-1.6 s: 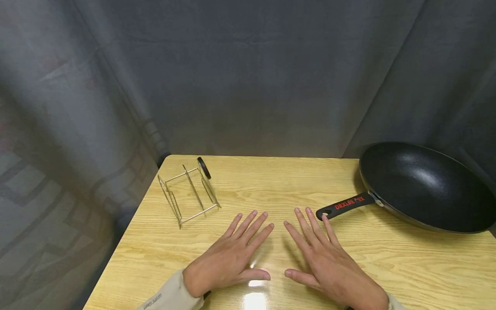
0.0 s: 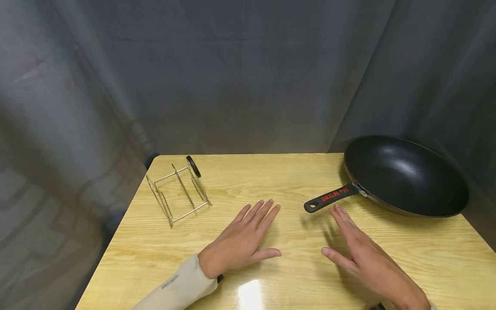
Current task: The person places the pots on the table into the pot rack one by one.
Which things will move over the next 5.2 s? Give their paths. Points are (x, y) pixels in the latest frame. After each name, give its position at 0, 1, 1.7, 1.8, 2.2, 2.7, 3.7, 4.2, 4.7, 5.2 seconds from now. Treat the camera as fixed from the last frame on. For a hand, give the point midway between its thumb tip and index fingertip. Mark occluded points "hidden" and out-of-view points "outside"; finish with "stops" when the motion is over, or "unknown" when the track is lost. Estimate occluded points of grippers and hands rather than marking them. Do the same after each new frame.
left hand: (281, 232) (302, 217) (312, 215) (311, 214) (317, 211) (320, 209) (333, 208) (341, 197) stops
right hand: (331, 231) (345, 207) (347, 200) (348, 199) (351, 195) (361, 190) (354, 182) (353, 181) stops

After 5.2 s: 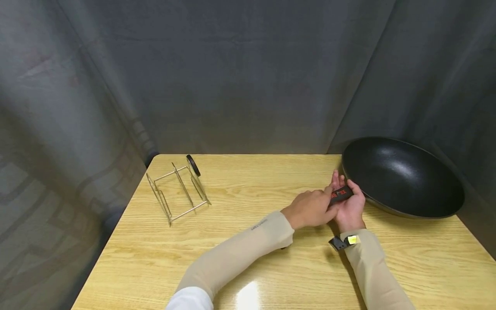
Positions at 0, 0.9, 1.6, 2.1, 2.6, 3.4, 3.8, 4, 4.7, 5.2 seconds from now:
black wok with red-lettered handle: (400, 178) (400, 179) (400, 181) (404, 176) (396, 178) (387, 174) (382, 170) (379, 166) (362, 161) (344, 152)
left hand: (342, 197) (338, 208) (336, 213) (334, 213) (328, 216) (316, 219) (309, 223) (306, 225) (290, 231) (279, 233)
right hand: (349, 179) (352, 191) (351, 193) (350, 192) (343, 195) (330, 197) (322, 197) (319, 196) (302, 199) (288, 198)

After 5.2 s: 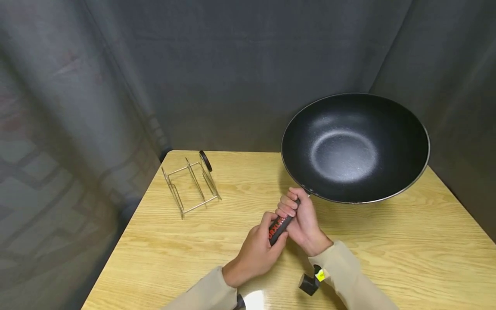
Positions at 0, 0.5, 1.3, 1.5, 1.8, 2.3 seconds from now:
black wok with red-lettered handle: (353, 151) (329, 139) (297, 119) (286, 114) (271, 109) (238, 105)
left hand: (287, 229) (278, 231) (266, 233) (260, 233) (254, 234) (251, 233)
right hand: (297, 195) (279, 194) (257, 198) (249, 200) (239, 203) (226, 211)

